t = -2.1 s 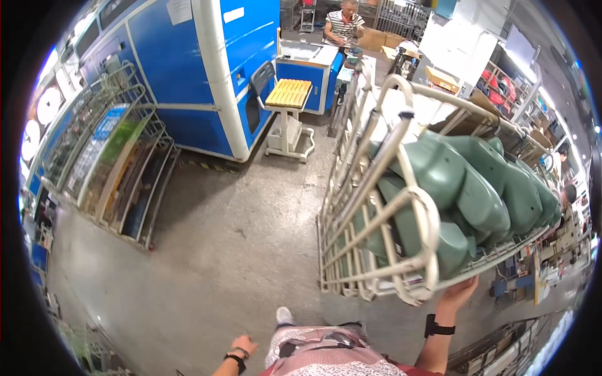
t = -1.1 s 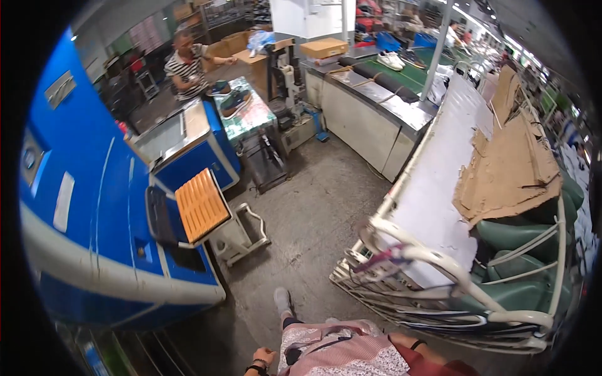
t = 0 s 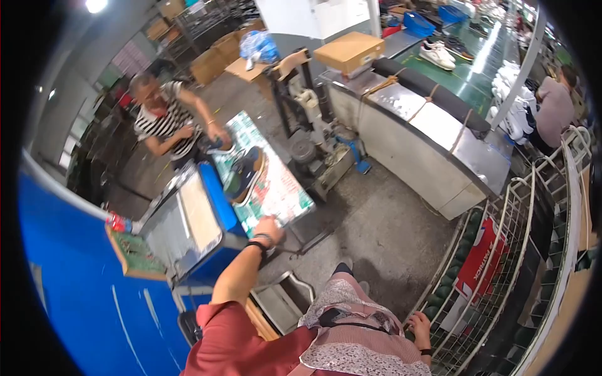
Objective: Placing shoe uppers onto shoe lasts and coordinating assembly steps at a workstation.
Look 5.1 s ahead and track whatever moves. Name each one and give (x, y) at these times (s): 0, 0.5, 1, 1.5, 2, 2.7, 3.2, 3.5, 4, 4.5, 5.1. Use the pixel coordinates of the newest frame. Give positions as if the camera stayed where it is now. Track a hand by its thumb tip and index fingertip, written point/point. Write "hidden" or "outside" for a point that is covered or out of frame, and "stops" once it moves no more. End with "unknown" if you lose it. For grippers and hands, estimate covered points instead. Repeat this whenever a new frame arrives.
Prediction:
navy and brown sneaker: (245, 176) (247, 176) (299, 139) (384, 80) (354, 75) (336, 78) (337, 80) (339, 77) (353, 116) (362, 129) (403, 87)
green plastic shoe last: hidden hidden (289, 111) (308, 81) (325, 57) hidden hidden hidden (327, 57) (360, 38) (441, 121)
left hand: (282, 230)/(275, 219) (245, 189)/(230, 180) (297, 149)/(284, 164) (364, 92)/(357, 77) (353, 98)/(339, 72) (341, 103)/(320, 87) (334, 90)/(352, 88) (335, 92)/(349, 90) (343, 139)/(336, 141) (365, 143)/(344, 142) (395, 109)/(390, 98)
right hand: (413, 316)/(413, 313) (428, 253)/(431, 251) (399, 154)/(398, 155) (372, 87)/(361, 102) (351, 68)/(346, 56) (326, 76)/(314, 54) (331, 77)/(320, 53) (331, 74)/(324, 47) (344, 79)/(333, 95) (371, 68)/(356, 80) (443, 124)/(445, 120)

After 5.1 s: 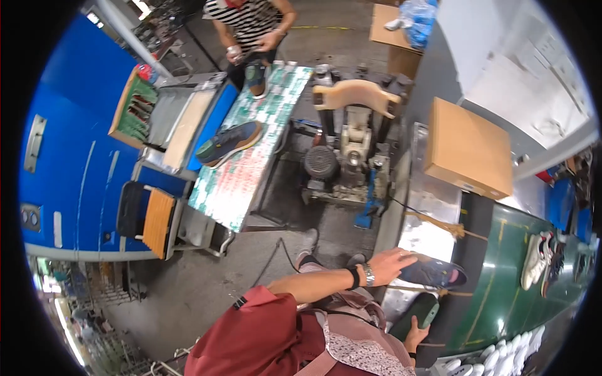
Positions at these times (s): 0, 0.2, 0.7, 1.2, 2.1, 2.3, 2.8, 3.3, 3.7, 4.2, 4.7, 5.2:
navy and brown sneaker: (429, 273) (434, 272) (434, 272) (434, 272) (434, 272) (434, 272) (434, 272) (434, 272) (434, 272) (434, 272) (434, 272) (415, 259)
navy and brown sneaker: (229, 144) (229, 144) (243, 140) (326, 243) (363, 183) (366, 191) (357, 187) (356, 189) (309, 218) (301, 260) (427, 292) (428, 280)
green plastic shoe last: (415, 317) (418, 318) (410, 322) (407, 327) stops
green plastic shoe last: (207, 152) (207, 152) hidden hidden hidden hidden hidden hidden (348, 148) (396, 173) (418, 316) (406, 318)
left hand: (395, 269)/(410, 256) (313, 214)/(319, 199) (230, 156)/(223, 142) (288, 235)/(304, 214) (349, 206)/(341, 166) (340, 205)/(341, 178) (335, 173)/(361, 182) (327, 180)/(354, 185) (286, 202)/(304, 212) (286, 249)/(296, 236) (424, 293)/(442, 274) (429, 286)/(434, 266)
right hand: (415, 318)/(425, 315) (417, 318)/(426, 317) (379, 336)/(396, 334) (373, 264)/(355, 261) (345, 160)/(401, 143) (340, 166)/(394, 142) (333, 178)/(392, 159) (323, 192)/(393, 174) (360, 181)/(344, 172) (390, 245)/(449, 210) (415, 335)/(434, 341) (420, 325)/(432, 329)

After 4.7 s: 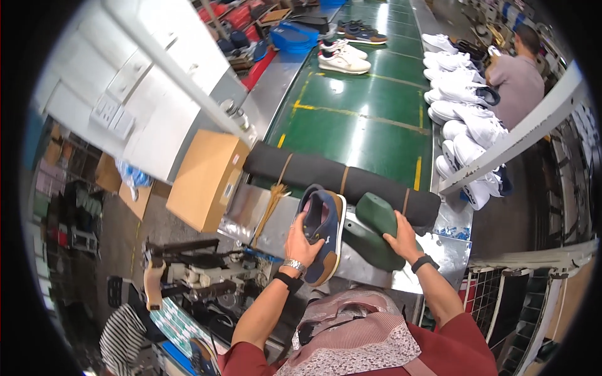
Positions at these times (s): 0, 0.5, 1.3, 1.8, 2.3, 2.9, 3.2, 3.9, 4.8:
navy and brown sneaker: (307, 205) (291, 246) (322, 153) (328, 119) stops
navy and brown sneaker: (324, 235) (318, 229) (323, 118) (330, 97) stops
green plastic shoe last: (367, 246) (367, 246) (367, 246) (385, 237) (373, 246) (395, 332) (388, 346) (426, 293) hidden
green plastic shoe last: (379, 218) (380, 233) (379, 255) (379, 255) (364, 264) (380, 329) (382, 352) (422, 308) hidden
left hand: (320, 241)/(302, 222) (318, 233)/(305, 222) (309, 107)/(302, 120) (368, 199)/(367, 194) (357, 242)/(352, 244) (371, 337)/(380, 323) (373, 351)/(373, 341) (420, 301)/(424, 285) (365, 321)/(362, 315)
right hand: (385, 235)/(396, 209) (367, 235)/(379, 216) (354, 169)/(364, 152) (341, 243)/(342, 224) (343, 267)/(365, 280) (374, 353)/(384, 345) (375, 366)/(384, 362) (422, 309)/(434, 312) (378, 337)/(390, 329)

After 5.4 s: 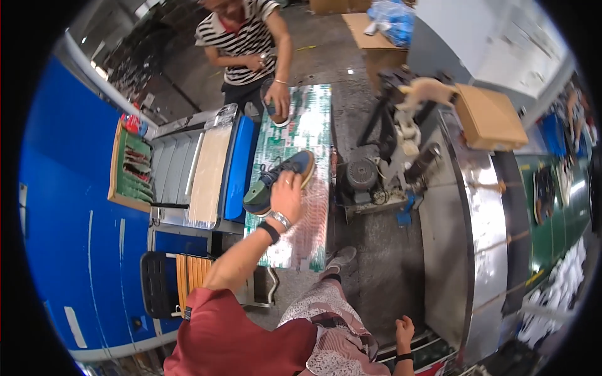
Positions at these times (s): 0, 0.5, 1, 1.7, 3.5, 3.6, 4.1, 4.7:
navy and brown sneaker: (279, 180) (338, 200) (479, 192) (463, 165) (402, 251) (419, 235) (505, 217) (497, 225)
navy and brown sneaker: (276, 105) (276, 105) (276, 105) (276, 105) (276, 105) (276, 105) (276, 105) (288, 163)
green plastic shoe last: (256, 195) (345, 178) (453, 159) hidden (467, 172) (498, 175) (499, 271) (500, 271)
left hand: (301, 202)/(299, 181) (317, 221)/(316, 199) (447, 214)/(467, 180) (437, 198)/(431, 166) (375, 270)/(367, 248) (413, 246)/(398, 224) (479, 234)/(487, 222) (282, 182)/(266, 164)
right hand: (397, 321)/(403, 315) (409, 267)/(403, 269) (482, 193)/(481, 172) (453, 159)/(469, 124) (478, 164)/(452, 168) (509, 188)/(484, 183) (497, 268)/(502, 272) (485, 294)/(494, 290)

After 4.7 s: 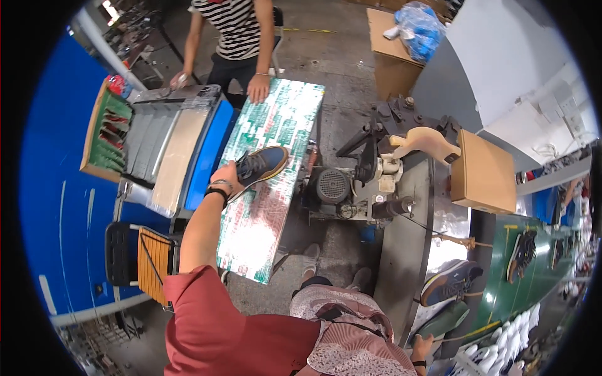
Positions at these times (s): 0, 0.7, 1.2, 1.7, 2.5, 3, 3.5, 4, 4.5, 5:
navy and brown sneaker: (451, 283) (451, 283) (451, 283) (451, 283) (451, 283) (451, 283) (451, 283) (451, 283) (429, 272) (496, 265)
navy and brown sneaker: (254, 169) (389, 283) (434, 245) (428, 226) (424, 232) (380, 259) (345, 317) (454, 296) (439, 282) (506, 259)
green plastic shoe last: (442, 321) (438, 324) (438, 324) (438, 324) (438, 324) (438, 324) (438, 324) (438, 324) (438, 324) (429, 329)
green plastic shoe last: hidden hidden (419, 206) hidden hidden (420, 204) (440, 223) (473, 324) (447, 331) (445, 327)
left hand: (245, 186)/(233, 163) (359, 284)/(384, 269) (407, 265)/(428, 228) (415, 256)/(404, 214) (398, 230)/(422, 228) (358, 255)/(383, 263) (330, 314)/(330, 288) (468, 304)/(478, 283) (456, 284)/(453, 271) (518, 261)/(517, 250)
right hand: (422, 336)/(432, 335) (411, 289)/(395, 276) (446, 244)/(464, 214) (418, 221)/(455, 184) (413, 253)/(457, 213) (450, 248)/(437, 237) (447, 263)/(453, 209) (460, 333)/(477, 336) (444, 318)/(458, 323) (429, 320)/(447, 310)

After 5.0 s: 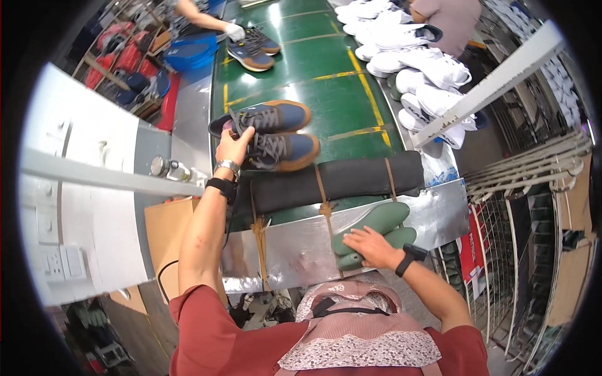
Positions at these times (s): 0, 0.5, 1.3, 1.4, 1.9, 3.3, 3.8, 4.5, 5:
navy and brown sneaker: (275, 151) (272, 125) stops
navy and brown sneaker: (266, 118) (265, 89) stops
green plastic shoe last: (376, 250) (391, 252) (445, 283) (448, 276) (448, 249) hidden hidden hidden hidden
green plastic shoe last: (373, 225) (363, 232) (430, 286) (433, 274) (444, 237) hidden hidden hidden hidden
left hand: (253, 133)/(240, 135) (352, 245)/(349, 240) (425, 302)/(418, 286) (428, 289)/(422, 274) (445, 245)/(442, 231) (414, 365)/(413, 363) outside outside outside
right hand: (363, 260)/(347, 241) (368, 272)/(379, 267) (438, 295)/(438, 289) (441, 287)/(441, 282) (451, 250)/(450, 248) (415, 292)/(415, 289) (344, 342)/(345, 321) (416, 335)/(413, 325) (397, 359)/(395, 355)

